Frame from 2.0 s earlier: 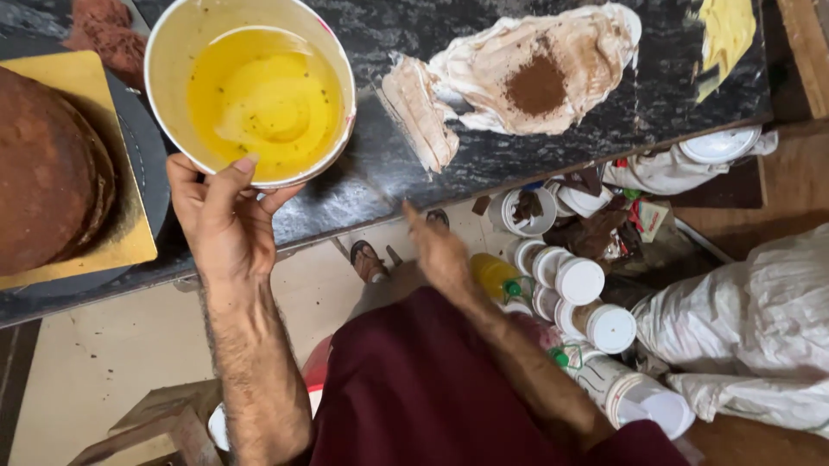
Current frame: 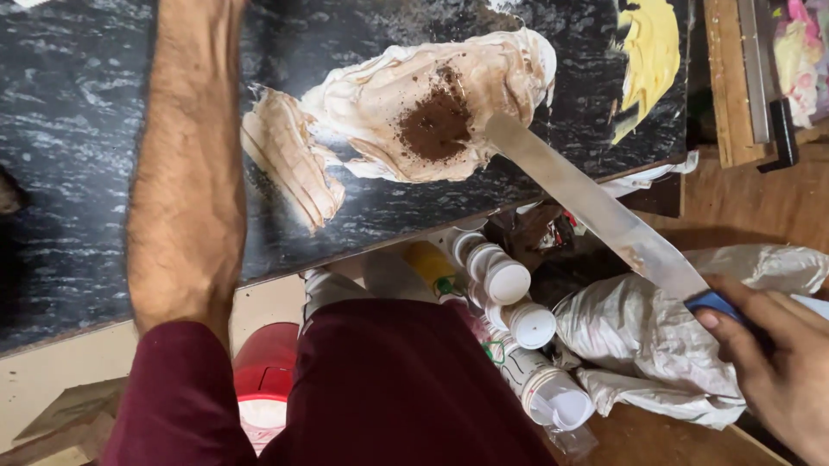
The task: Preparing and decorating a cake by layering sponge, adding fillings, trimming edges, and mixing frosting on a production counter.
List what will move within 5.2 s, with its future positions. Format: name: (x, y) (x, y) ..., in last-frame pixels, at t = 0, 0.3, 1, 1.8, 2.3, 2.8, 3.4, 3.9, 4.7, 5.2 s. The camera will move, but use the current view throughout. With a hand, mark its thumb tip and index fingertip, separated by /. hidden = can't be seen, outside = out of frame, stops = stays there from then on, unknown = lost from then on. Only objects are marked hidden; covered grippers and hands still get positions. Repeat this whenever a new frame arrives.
blue-handled palette knife: (622, 233) (633, 259) (468, 162) (449, 149) (571, 116) (514, 121) (548, 110) (520, 119) (424, 144) (490, 166)
right hand: (706, 314)/(707, 279) (720, 356)/(736, 335) (460, 225)/(470, 188) (457, 201)/(460, 167) (578, 158)/(577, 125) (517, 188)/(514, 141) (544, 174)/(541, 125) (521, 191)/(519, 140) (437, 187)/(435, 154) (509, 219)/(495, 179)

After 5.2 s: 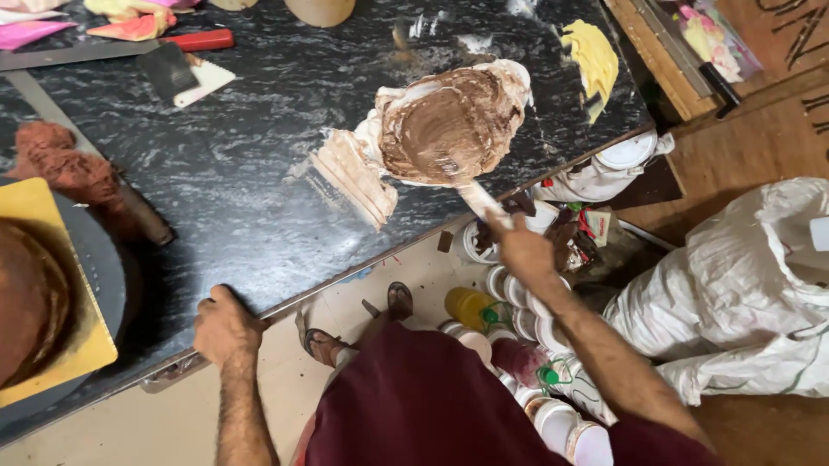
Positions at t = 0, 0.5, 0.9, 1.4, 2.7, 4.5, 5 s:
blue-handled palette knife: (481, 202) (540, 139) (501, 162) (442, 176) (475, 187) hidden (413, 198)
left hand: (264, 323)/(224, 300) (271, 326)/(228, 309) (274, 331)/(226, 311) (273, 315)/(230, 291) (250, 306)/(228, 288) (225, 332)/(222, 328) (275, 327)/(238, 307)
right hand: (508, 241)/(487, 212) (549, 168)/(546, 150) (505, 184)/(502, 162) (464, 211)/(464, 204) (483, 209)/(476, 205) (384, 249)/(365, 237) (437, 230)/(423, 209)

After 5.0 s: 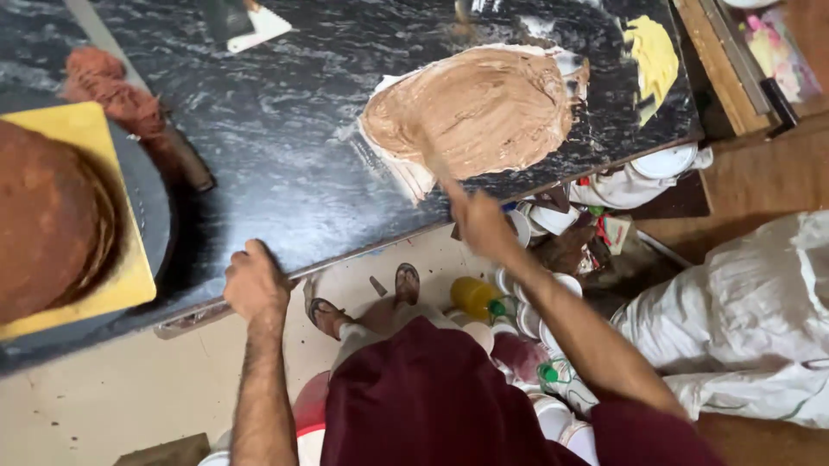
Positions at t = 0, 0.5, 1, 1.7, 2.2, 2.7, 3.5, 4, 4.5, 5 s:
blue-handled palette knife: (439, 170) (489, 152) (545, 187) (484, 158) (442, 184) (446, 201) (444, 149) (503, 216) (496, 202) (427, 113)
left hand: (288, 279)/(255, 255) (285, 288)/(247, 260) (283, 288)/(244, 261) (280, 285)/(240, 257) (275, 281)/(240, 254) (264, 283)/(241, 262) (281, 287)/(247, 264) stops
right hand: (460, 204)/(447, 182) (500, 194)/(480, 169) (572, 214)/(563, 202) (511, 185)/(497, 166) (476, 224)/(471, 209) (480, 224)/(470, 206) (471, 183)/(463, 159) (526, 222)/(516, 225) (492, 225)/(510, 201) (450, 177)/(450, 148)

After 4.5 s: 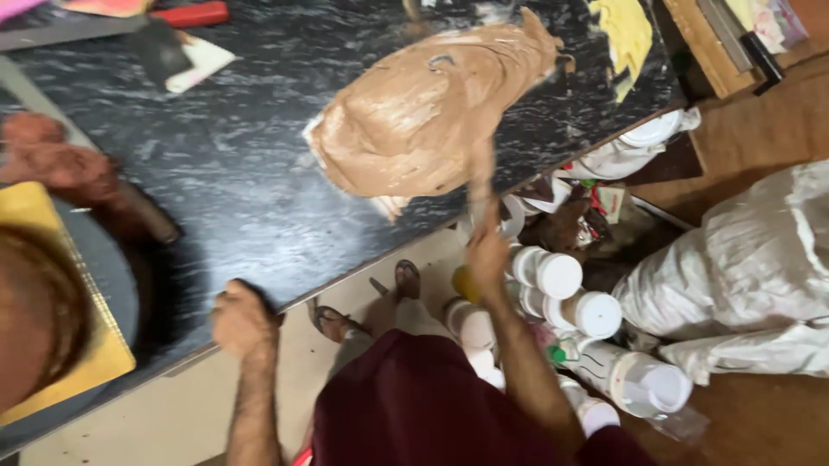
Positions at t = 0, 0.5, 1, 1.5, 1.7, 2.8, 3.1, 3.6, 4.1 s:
blue-handled palette knife: (481, 197) (391, 119) (593, 106) (537, 114) (467, 170) (446, 187) (423, 162) (502, 206) (554, 99)
left hand: (278, 313)/(234, 296) (273, 311)/(230, 289) (277, 315)/(228, 295) (270, 313)/(224, 293) (270, 305)/(224, 285) (257, 300)/(227, 284) (267, 305)/(227, 282) stops
right hand: (479, 222)/(495, 195) (426, 181)/(421, 151) (590, 144)/(596, 119) (533, 169)/(514, 136) (503, 198)/(488, 173) (507, 177)/(500, 154) (469, 169)/(458, 152) (530, 211)/(525, 218) (564, 152)/(547, 121)

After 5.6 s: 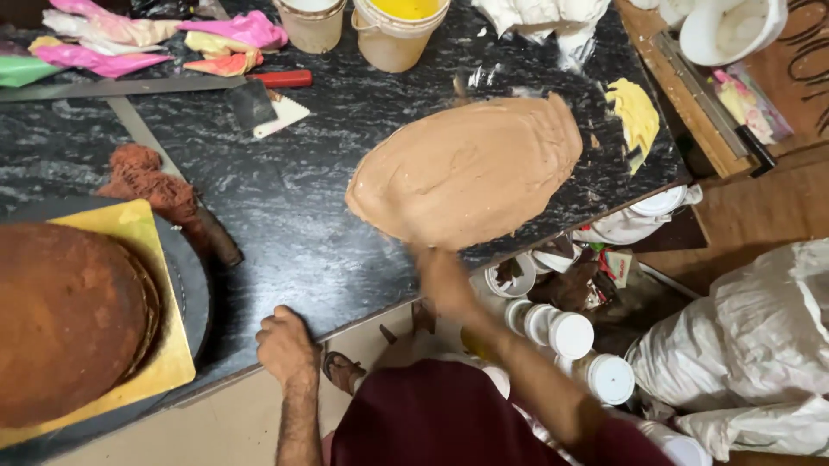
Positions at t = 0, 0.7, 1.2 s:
blue-handled palette knife: (409, 230) (457, 195) (505, 224)
left hand: (287, 330)/(283, 323) (288, 337)/(278, 330) (310, 346)/(279, 326)
right hand: (464, 255)/(448, 231) (520, 214)/(522, 201) (541, 214)/(541, 190)

